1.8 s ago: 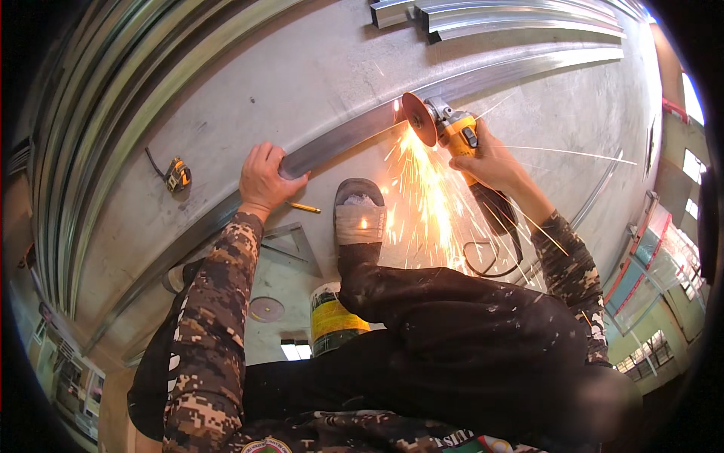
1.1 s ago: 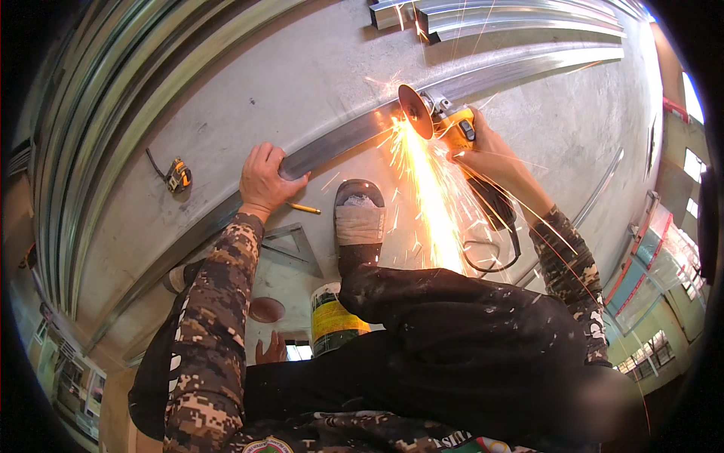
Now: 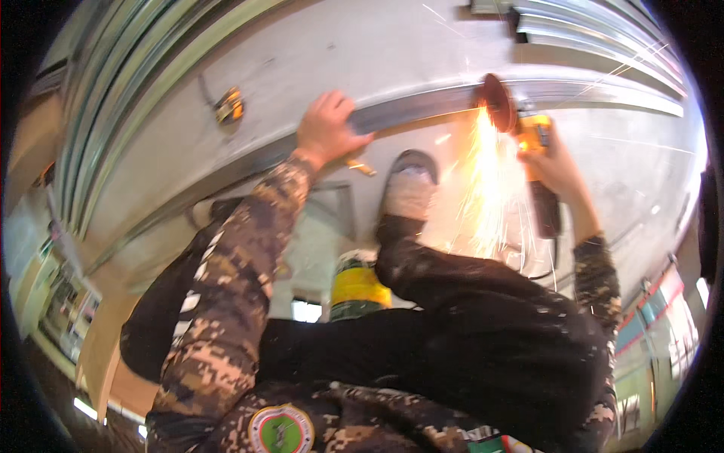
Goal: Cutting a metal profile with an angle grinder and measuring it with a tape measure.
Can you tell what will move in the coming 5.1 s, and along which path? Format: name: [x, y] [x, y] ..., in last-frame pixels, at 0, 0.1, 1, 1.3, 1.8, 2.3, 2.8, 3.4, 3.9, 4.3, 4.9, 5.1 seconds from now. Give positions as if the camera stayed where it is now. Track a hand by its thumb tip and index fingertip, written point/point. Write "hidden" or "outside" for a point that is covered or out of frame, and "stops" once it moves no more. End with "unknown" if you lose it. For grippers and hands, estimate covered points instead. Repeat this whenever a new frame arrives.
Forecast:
yellow angle grinder: [532, 142] [525, 135] [535, 121] [547, 114] [548, 114] [568, 140] [541, 146] [529, 152] [529, 142] stops
long metal profile: [379, 118] [376, 116] [274, 158] [279, 152] [290, 145] [323, 129] [391, 109] stops
left hand: [368, 133]/[351, 113] [359, 133]/[343, 114] [379, 136]/[363, 112] [391, 131]/[375, 104] [394, 128]/[375, 99] [389, 119]/[383, 110] [360, 127]/[358, 108] [354, 127]/[353, 110] [362, 122]/[352, 111] stops
right hand: [521, 153]/[538, 118] [513, 149]/[533, 114] [534, 124]/[536, 99] [533, 108]/[536, 84] [544, 116]/[552, 96] [562, 144]/[569, 120] [532, 159]/[553, 118] [518, 169]/[540, 124] [518, 160]/[540, 116] stops

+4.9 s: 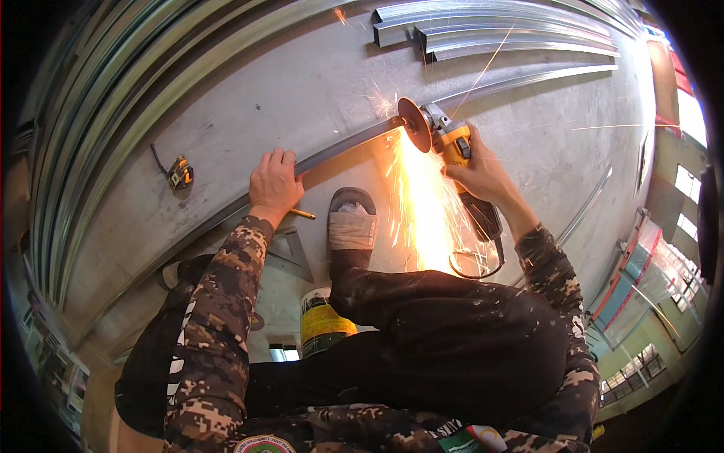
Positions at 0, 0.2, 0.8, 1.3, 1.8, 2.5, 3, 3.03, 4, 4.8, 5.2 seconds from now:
yellow angle grinder: [455, 149] [458, 153] [455, 147] [458, 145] [463, 163] [458, 155] [459, 149] [459, 149] [455, 144] stops
left hand: [298, 174]/[290, 163] [299, 174]/[292, 163] [299, 174]/[292, 162] [296, 173]/[307, 145] [302, 179]/[284, 150] stops
right hand: [448, 169]/[466, 125] [450, 174]/[465, 128] [446, 165]/[461, 121] [449, 162]/[461, 122] [457, 181]/[470, 137] [453, 175]/[467, 130] [454, 170]/[467, 125] [453, 171]/[467, 124] [451, 165]/[463, 121] stops

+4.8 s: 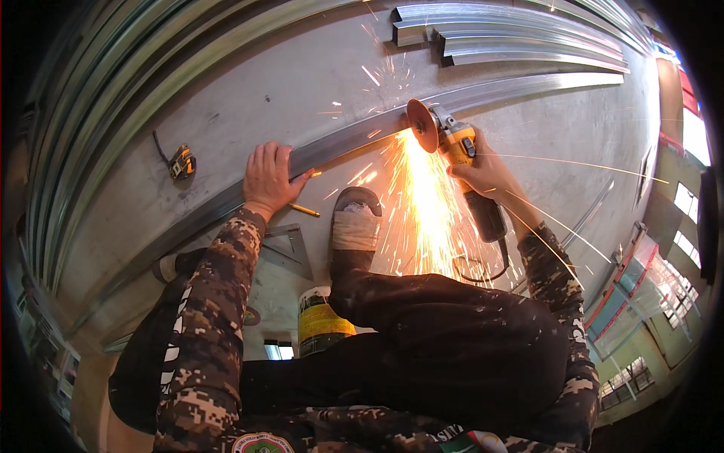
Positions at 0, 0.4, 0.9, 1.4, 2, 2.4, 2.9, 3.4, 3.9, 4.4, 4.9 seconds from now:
yellow angle grinder: [458, 148] [456, 147] [454, 145] [454, 143] [464, 140] [471, 166] [466, 177] [462, 172] [463, 168] [463, 167] [456, 167]
left hand: [308, 170]/[289, 149] [306, 171]/[287, 149] [305, 172]/[288, 149] [305, 170]/[287, 149] [296, 172]/[285, 148] [304, 181]/[291, 162] [298, 183]/[296, 167] [301, 182]/[295, 170] [308, 177]/[295, 168] [303, 181]/[295, 170] [302, 181]/[294, 169]
right hand: [454, 168]/[466, 130] [451, 164]/[463, 128] [448, 163]/[463, 124] [445, 160]/[460, 121] [453, 154]/[462, 118] [463, 182]/[479, 138] [461, 195]/[477, 149] [456, 191]/[475, 145] [457, 186]/[472, 141] [456, 186]/[472, 141] [450, 183]/[464, 141]

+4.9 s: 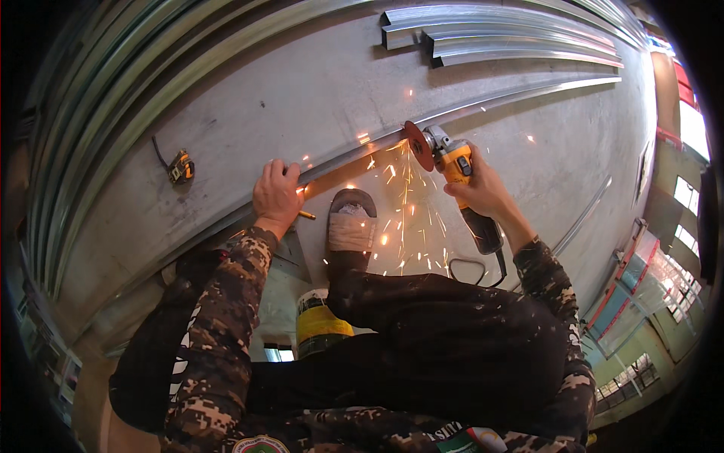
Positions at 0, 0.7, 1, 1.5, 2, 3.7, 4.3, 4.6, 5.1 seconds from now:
yellow angle grinder: [457, 169] [456, 189] [445, 191] [439, 184] hidden hidden hidden hidden hidden
long metal profile: [324, 166] [321, 141] [333, 119] [376, 94] [253, 161] [226, 181] [127, 254] [91, 211] [93, 270]
left hand: [304, 184]/[296, 172] [280, 180]/[269, 164] [264, 203]/[256, 182] [242, 218]/[225, 200] [235, 188]/[228, 197] [222, 154]/[235, 164] [128, 219]/[139, 226] [163, 143]/[166, 144] unknown
right hand: [451, 185]/[465, 143] [488, 195]/[462, 186] [448, 206]/[440, 204] [414, 232]/[436, 231] [533, 223]/[528, 216] [326, 140]/[333, 131] [229, 167]/[228, 139] [188, 97]/[191, 78] [253, 99]/[234, 84]

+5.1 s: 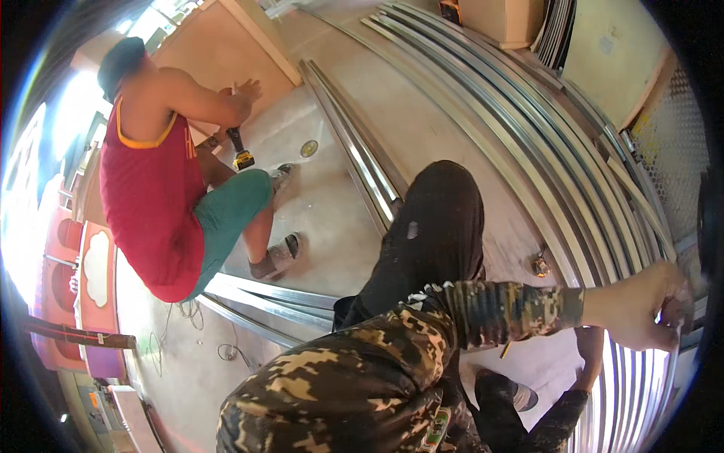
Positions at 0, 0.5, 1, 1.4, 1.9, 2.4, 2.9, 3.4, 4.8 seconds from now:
long metal profile: [520, 187] [560, 251] stops
left hand: [660, 339]/[669, 324] outside [279, 384]/[253, 350] [364, 219]/[362, 166] [424, 253]/[460, 220] [397, 170]/[427, 150] [548, 231]/[570, 203] [611, 232]/[624, 236] outside
right hand: [578, 322]/[583, 309] [558, 330]/[569, 316] [558, 325]/[566, 310] [572, 298]/[584, 278] [476, 256]/[482, 245] [478, 247]/[482, 233] outside [335, 440]/[322, 451] outside

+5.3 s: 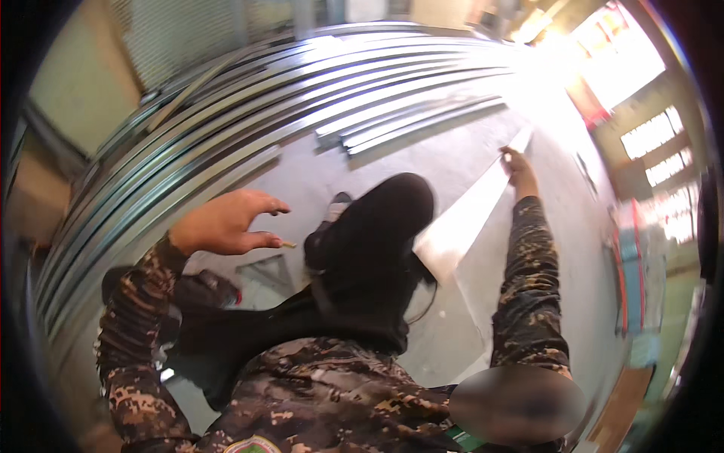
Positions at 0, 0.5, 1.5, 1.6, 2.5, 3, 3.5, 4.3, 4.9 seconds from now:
shorter metal profile: [469, 215] [193, 177] [215, 229] [214, 231] [184, 249] stops
yellow and black tape measure: [213, 214] [213, 214] [213, 214] [213, 214] [213, 214] [204, 232] [203, 259] [256, 239] [287, 229]
left hand: [286, 244]/[297, 206] [188, 216]/[185, 167] [174, 294]/[170, 278] [166, 284]/[162, 272] [212, 276]/[209, 271] [226, 278]/[228, 278] [210, 259]/[212, 253] [176, 284]/[183, 280] [209, 246]/[216, 245]
right hand: [517, 150]/[515, 150] [241, 150]/[244, 153] [258, 235]/[252, 222] [241, 238]/[233, 216] [216, 234]/[207, 217] [215, 241]/[208, 232] [213, 267]/[208, 252] [255, 252]/[255, 245] [296, 233]/[295, 235]

